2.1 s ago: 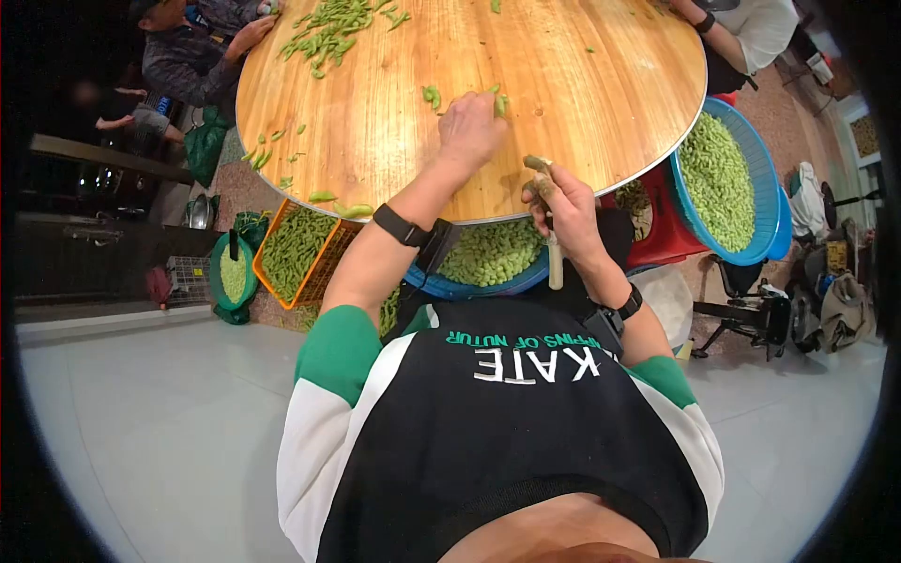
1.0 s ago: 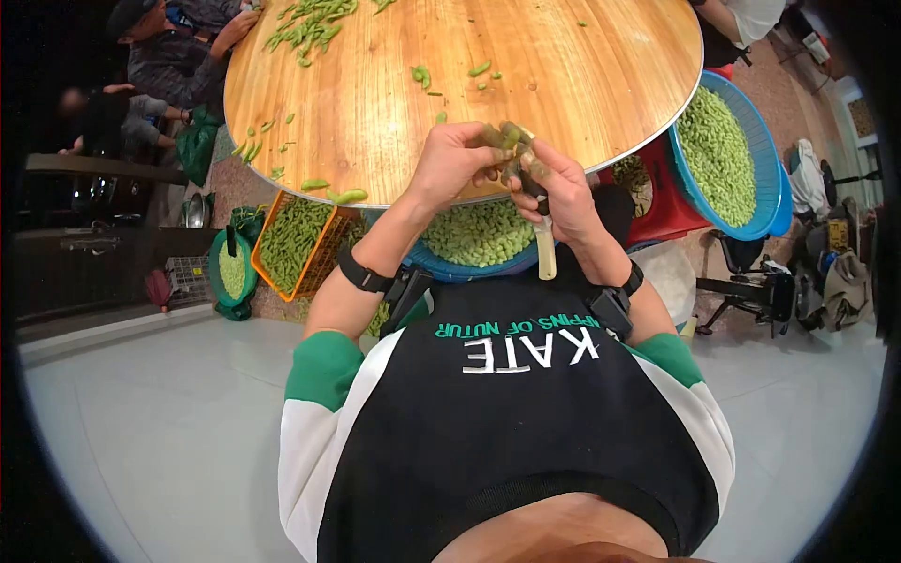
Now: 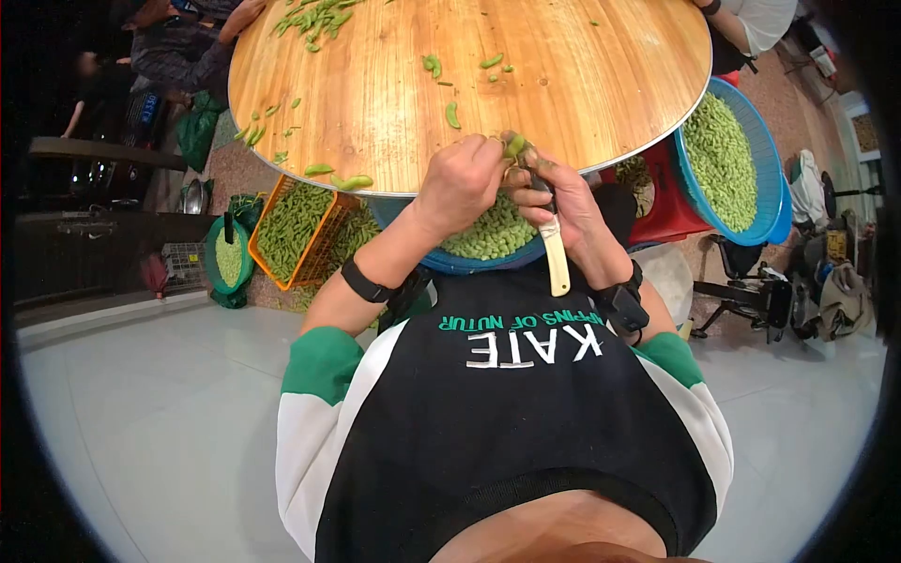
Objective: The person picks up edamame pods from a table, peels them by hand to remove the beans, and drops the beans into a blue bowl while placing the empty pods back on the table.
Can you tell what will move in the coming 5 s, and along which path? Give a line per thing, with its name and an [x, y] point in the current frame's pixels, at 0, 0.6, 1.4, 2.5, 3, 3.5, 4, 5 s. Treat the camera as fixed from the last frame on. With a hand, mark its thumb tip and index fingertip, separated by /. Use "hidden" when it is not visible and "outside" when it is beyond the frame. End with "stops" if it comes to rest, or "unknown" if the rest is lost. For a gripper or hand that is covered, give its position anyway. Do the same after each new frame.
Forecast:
small knife with cream handle: [552, 235] [536, 183] [551, 160] [566, 160] [568, 160] [567, 158] [568, 166] [575, 165]
green edamame pod: [514, 146] [511, 170] hidden hidden hidden hidden hidden hidden
bunch of green edamame pods: hidden hidden [311, 8] outside outside outside outside [492, 53]
left hand: [502, 162]/[495, 159] [498, 185]/[491, 183] [325, 90]/[327, 87] outside outside outside outside outside
right hand: [535, 155]/[508, 142] [521, 174]/[520, 150] [525, 159]/[517, 139] [560, 130]/[555, 116] stops

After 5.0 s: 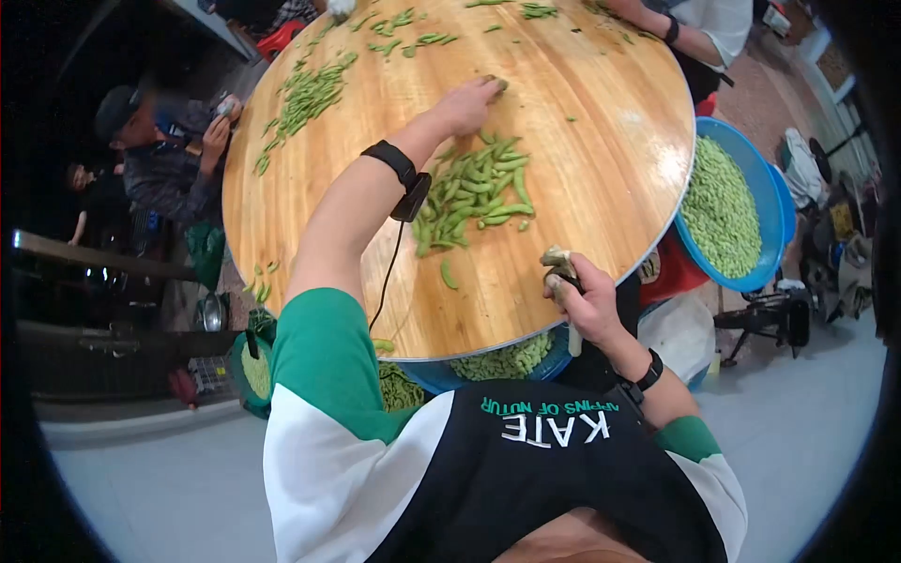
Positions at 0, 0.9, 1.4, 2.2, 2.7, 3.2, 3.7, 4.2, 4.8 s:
small knife with cream handle: [573, 315] [575, 327] [567, 367] [556, 408] [551, 410] [552, 391] [534, 362] hidden hidden
green edamame pod: hidden hidden [535, 293] [512, 343] [501, 341] [503, 333] [512, 359] [497, 369] [509, 364]
left hand: [497, 106]/[505, 87] [509, 220]/[506, 213] [523, 304]/[523, 312] [494, 350]/[499, 351] [491, 357]/[483, 352] [495, 355]/[500, 357] [507, 379]/[503, 377] [491, 369]/[504, 371] [499, 368]/[508, 373]
right hand: [554, 282]/[547, 264] [565, 274]/[549, 254] [552, 313]/[528, 295] [532, 351]/[508, 347] [523, 350]/[493, 335] [516, 354]/[506, 339] [521, 362]/[515, 343] [512, 378]/[509, 371] [514, 374]/[515, 365]

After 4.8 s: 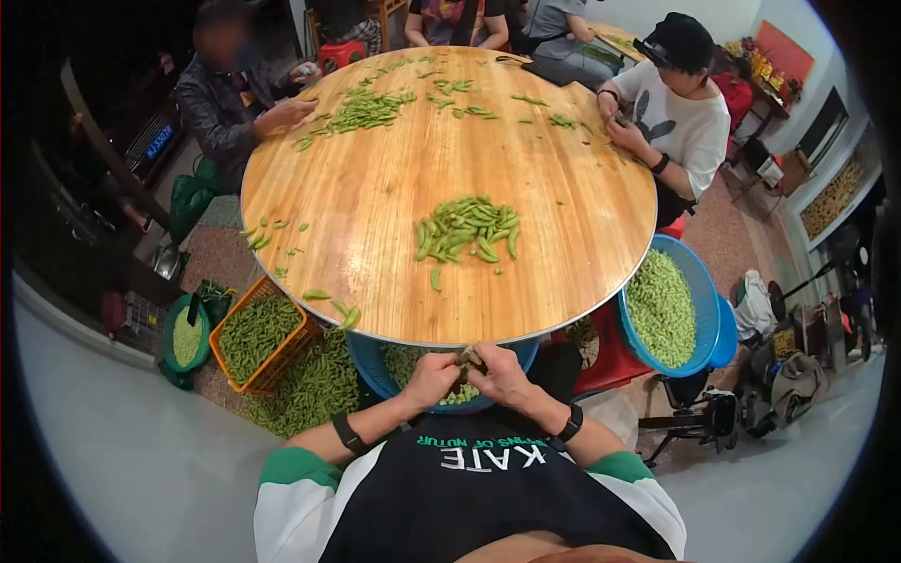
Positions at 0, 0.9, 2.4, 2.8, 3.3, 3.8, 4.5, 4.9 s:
small knife with cream handle: hidden [487, 364] [506, 355] [507, 360] [499, 366] [501, 370] [502, 379] [500, 371]
green edamame pod: [466, 363] [459, 370] [349, 314] hidden hidden hidden hidden hidden
green edamame pod: hidden hidden hidden [422, 238] [473, 295] [476, 303] stops
left hand: [455, 366]/[460, 375] [451, 382]/[454, 363] [335, 269]/[330, 255] [424, 248]/[416, 243] [462, 308]/[463, 306] [462, 310]/[464, 305] [462, 321]/[456, 319] [456, 308]/[464, 317]
right hand: [469, 371]/[473, 361] [474, 366]/[477, 356] [499, 310]/[487, 295] [495, 313]/[483, 298] [488, 316]/[472, 310] [490, 318]/[477, 318] stops

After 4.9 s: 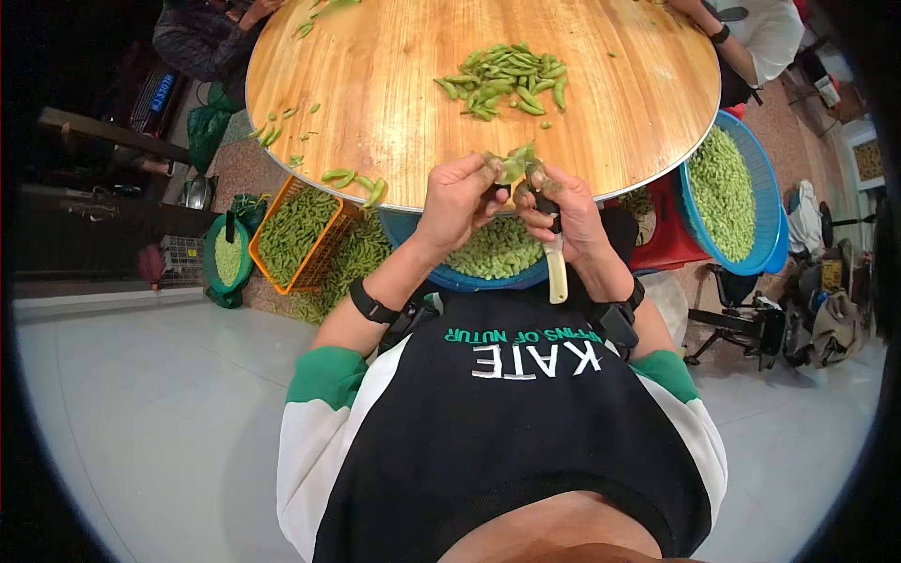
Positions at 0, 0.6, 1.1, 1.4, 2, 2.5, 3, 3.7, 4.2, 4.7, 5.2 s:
small knife with cream handle: [553, 245] [526, 190] [512, 204] [500, 228] [515, 222] [519, 226] [555, 243] [544, 244] [549, 250] [542, 251] [534, 196]
green edamame pod: [515, 165] [501, 188] [486, 216] [481, 217] [497, 217] hidden hidden hidden hidden hidden hidden
green edamame pod: hidden hidden hidden hidden hidden hidden [457, 84] [512, 157] [512, 165] [506, 164] [507, 179]
left hand: [496, 166]/[507, 177] [494, 203]/[487, 202] [479, 229]/[473, 219] [475, 234]/[477, 216] [478, 243]/[482, 230] [367, 181]/[373, 164] [442, 91]/[448, 81] [498, 166]/[498, 167] [494, 168]/[497, 168] [494, 181]/[494, 175] [490, 201]/[492, 192]
right hand: [539, 178]/[523, 174] [510, 190]/[508, 157] [500, 209]/[497, 191] [489, 232]/[484, 209] [506, 229]/[503, 204] [498, 235]/[497, 220] [540, 188]/[521, 172] [531, 179]/[510, 171] [534, 179]/[509, 165] [529, 181]/[507, 166] [513, 195]/[520, 161]

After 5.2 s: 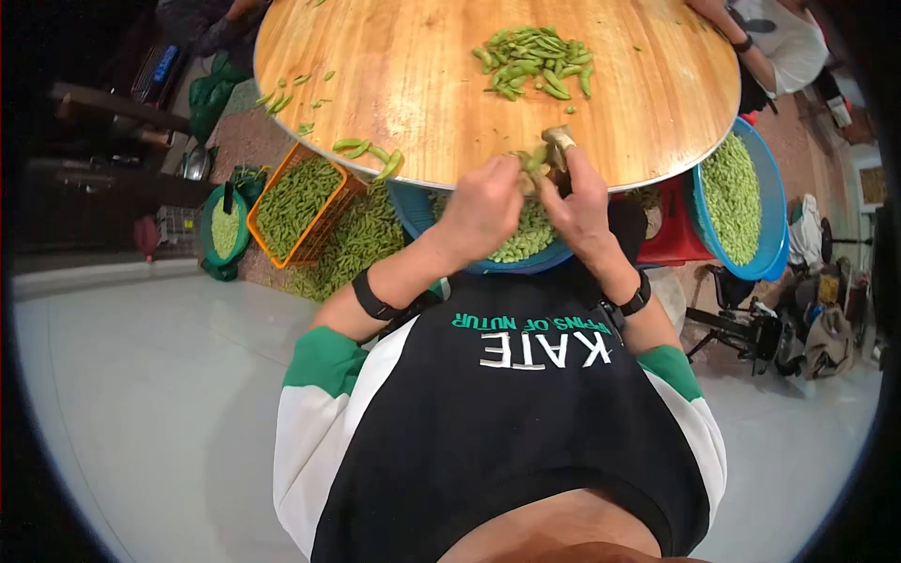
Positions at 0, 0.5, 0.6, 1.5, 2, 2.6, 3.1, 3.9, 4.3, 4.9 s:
small knife with cream handle: [560, 180] [552, 182] [534, 199] [556, 206] [561, 226] [569, 237] [565, 242] [558, 236] [552, 183] [553, 187]
green edamame pod: [535, 160] [472, 142] [439, 140] hidden hidden hidden hidden hidden hidden hidden
green edamame pod: hidden hidden hidden [490, 59] [533, 127] [545, 141] [540, 150] [533, 152] [528, 170] [535, 174]
left hand: [516, 181]/[520, 172] [458, 175]/[463, 163] [421, 153]/[429, 137] [475, 58]/[485, 48] [517, 131]/[525, 138] [527, 144]/[535, 155] [519, 141]/[534, 150] [518, 166]/[518, 176] [516, 187]/[511, 179] [523, 202]/[518, 196]
right hand: [539, 177]/[549, 143] [531, 179]/[538, 171] [517, 198]/[524, 189] [526, 210]/[526, 192] [557, 155]/[535, 137] [565, 163]/[541, 150] [555, 169]/[534, 154] [543, 170]/[527, 162] [533, 184]/[537, 153] [537, 185]/[537, 170]

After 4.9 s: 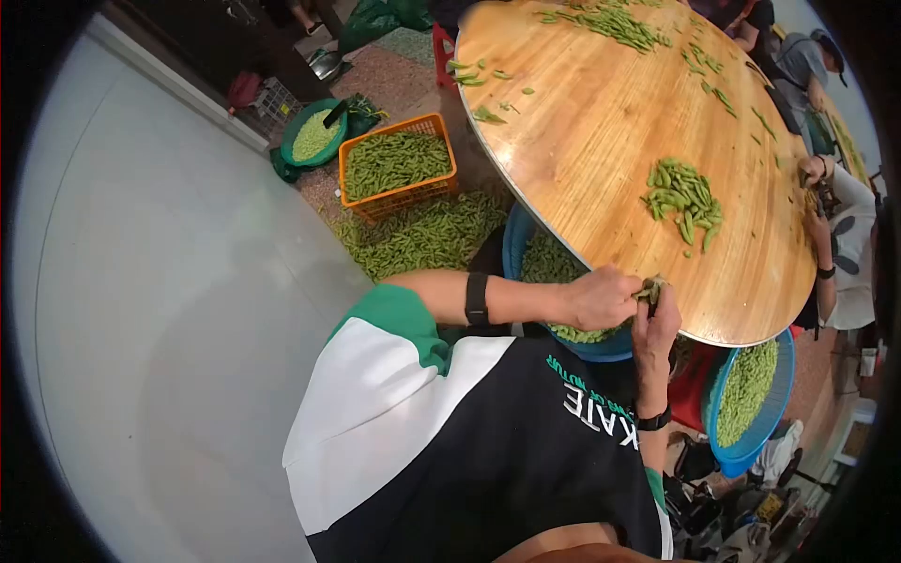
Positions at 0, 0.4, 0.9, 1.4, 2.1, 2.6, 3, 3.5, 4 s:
small knife with cream handle: [652, 305] [641, 315] [638, 316] [632, 316] [652, 339] [648, 344] [648, 342] [648, 349] [643, 359]
green edamame pod: [648, 289] [631, 302] [623, 292] hidden hidden hidden hidden hidden hidden
green edamame pod: hidden hidden hidden hidden [677, 253] [664, 276] [664, 271] [665, 278] [661, 279]
left hand: [631, 304]/[627, 297] [617, 311]/[620, 302] [614, 295]/[621, 286] [642, 197]/[645, 189] [671, 248]/[669, 248] [658, 275]/[656, 279] [659, 269]/[661, 270] [660, 264]/[664, 273] [654, 282]/[654, 277]
right hand: [642, 297]/[649, 286] [638, 310]/[647, 299] [629, 314]/[640, 303] [623, 315]/[629, 294] [682, 289]/[676, 266] [673, 296]/[665, 271] [669, 296]/[662, 269] stops

